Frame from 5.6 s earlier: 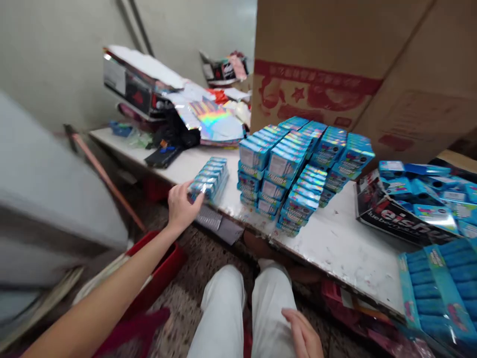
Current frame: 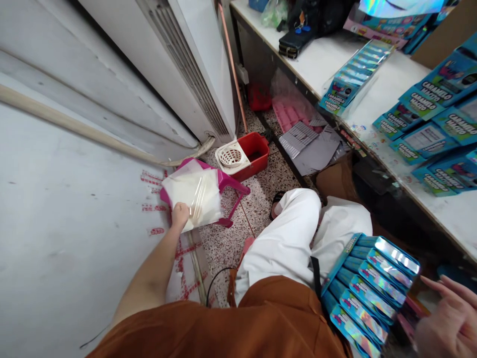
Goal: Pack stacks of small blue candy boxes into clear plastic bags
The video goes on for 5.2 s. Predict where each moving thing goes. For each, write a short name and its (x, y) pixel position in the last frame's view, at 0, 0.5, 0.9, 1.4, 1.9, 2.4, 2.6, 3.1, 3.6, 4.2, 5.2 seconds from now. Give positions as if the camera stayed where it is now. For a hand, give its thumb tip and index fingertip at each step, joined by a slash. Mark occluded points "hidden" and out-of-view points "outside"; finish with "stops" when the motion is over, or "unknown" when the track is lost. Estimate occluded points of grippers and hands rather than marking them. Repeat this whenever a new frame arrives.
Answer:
pack of blue candy boxes: (370, 293) (370, 293) (368, 276) (379, 296) stops
clear plastic bag: hidden hidden hidden (395, 189) (413, 254) (462, 247) outside (390, 226) (383, 215) (381, 210) (404, 217)

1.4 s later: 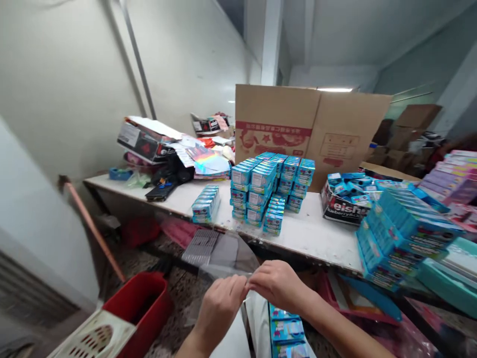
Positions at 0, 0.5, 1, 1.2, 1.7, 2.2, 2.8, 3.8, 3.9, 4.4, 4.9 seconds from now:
clear plastic bag: (230, 261) (267, 287) (270, 265) (272, 257) (262, 276) (257, 271) (254, 269) (272, 260) (273, 262) (276, 277) (275, 278)
left hand: (247, 287)/(246, 292) (248, 290)/(250, 290) (255, 275)/(270, 265) (254, 265)/(268, 253) (238, 278)/(247, 276) (233, 281)/(244, 273) (232, 281)/(244, 272) (258, 267)/(264, 266) (258, 269)/(263, 267) (265, 286)/(265, 270) (262, 288)/(262, 273)
right hand: (249, 288)/(251, 289) (279, 264)/(277, 267) (277, 264)/(282, 264) (285, 256)/(280, 251) (291, 226)/(289, 221) (286, 207)/(282, 202) (280, 206)/(276, 204) (287, 262)/(282, 254) (288, 263)/(282, 254) (292, 286)/(290, 269) unknown

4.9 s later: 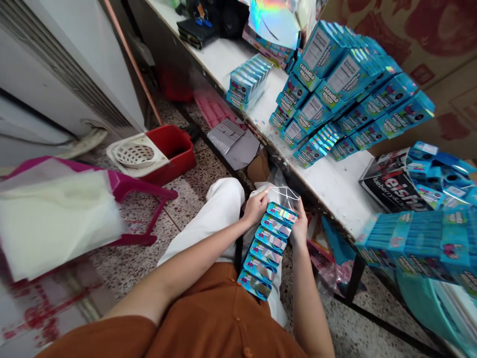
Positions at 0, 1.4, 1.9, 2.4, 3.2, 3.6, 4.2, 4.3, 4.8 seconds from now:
pack of blue candy boxes: hidden (272, 255) (270, 248) (261, 236) (268, 229) (269, 228) (273, 224) (272, 224) (267, 224)
clear plastic bag: (281, 198) (285, 201) (280, 203) (279, 196) (284, 194) stops
left hand: (267, 197)/(271, 187) (270, 205)/(267, 194) (263, 206)/(269, 196) (264, 204)/(268, 201) (275, 191)/(275, 193) (272, 191)/(274, 189) (276, 193)/(278, 191) (272, 195)/(276, 193) (263, 203)/(270, 201)

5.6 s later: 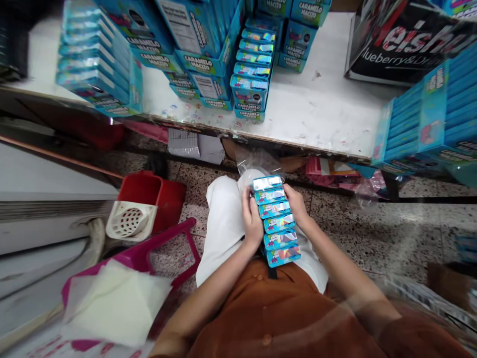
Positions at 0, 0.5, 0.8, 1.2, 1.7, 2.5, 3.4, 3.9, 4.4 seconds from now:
pack of blue candy boxes: (276, 221) (270, 217) (273, 215) (268, 217) (271, 224) (270, 224) (278, 237) (283, 232) (249, 235)
clear plastic bag: (260, 169) (261, 168) (262, 168) (263, 172) (261, 181) (267, 211) (276, 230) (283, 224) (245, 225)
left hand: (252, 199)/(246, 187) (254, 199)/(249, 185) (253, 187)/(252, 184) (250, 189)/(253, 189) (254, 214)/(254, 220) (255, 266)/(250, 274) (259, 292)/(250, 298) (242, 245)/(246, 237) (246, 299)/(249, 235)
right hand: (280, 191)/(280, 198) (281, 190)/(278, 192) (283, 189)/(279, 193) (282, 187)/(282, 194) (286, 202)/(286, 213) (300, 255)/(304, 264) (307, 284)/(312, 290) (323, 239)/(307, 230) (269, 235)/(264, 209)

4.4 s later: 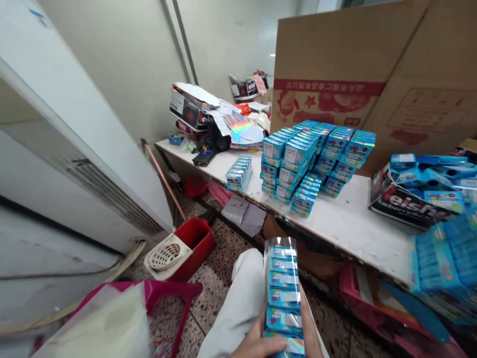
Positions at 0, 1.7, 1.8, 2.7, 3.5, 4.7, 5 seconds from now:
pack of blue candy boxes: (284, 301) (235, 159) stops
pack of blue candy boxes: (306, 195) (306, 195) (306, 195) (308, 190) (324, 259) (319, 321) (315, 324)
clear plastic bag: (282, 288) (235, 158) stops
left hand: (283, 343)/(287, 296) (228, 156)/(227, 157) unknown

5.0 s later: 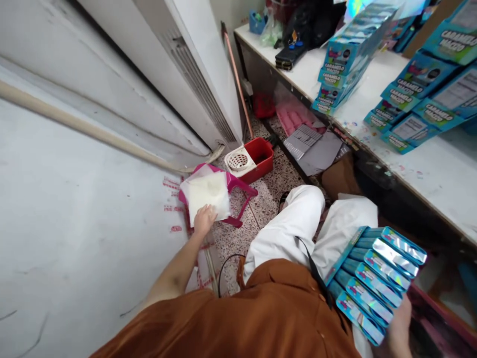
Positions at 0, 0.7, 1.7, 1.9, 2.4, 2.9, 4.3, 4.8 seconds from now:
clear plastic bag: (206, 195) (207, 193) (269, 166) (370, 179) (445, 179) (397, 190) (375, 215) (369, 215)
left hand: (215, 214)/(214, 208) (205, 206)/(204, 212) (261, 156)/(261, 147) (345, 161)/(346, 164) (417, 187)/(431, 180) (358, 197)/(374, 193) (357, 205)/(359, 203) (355, 207)/(356, 209)

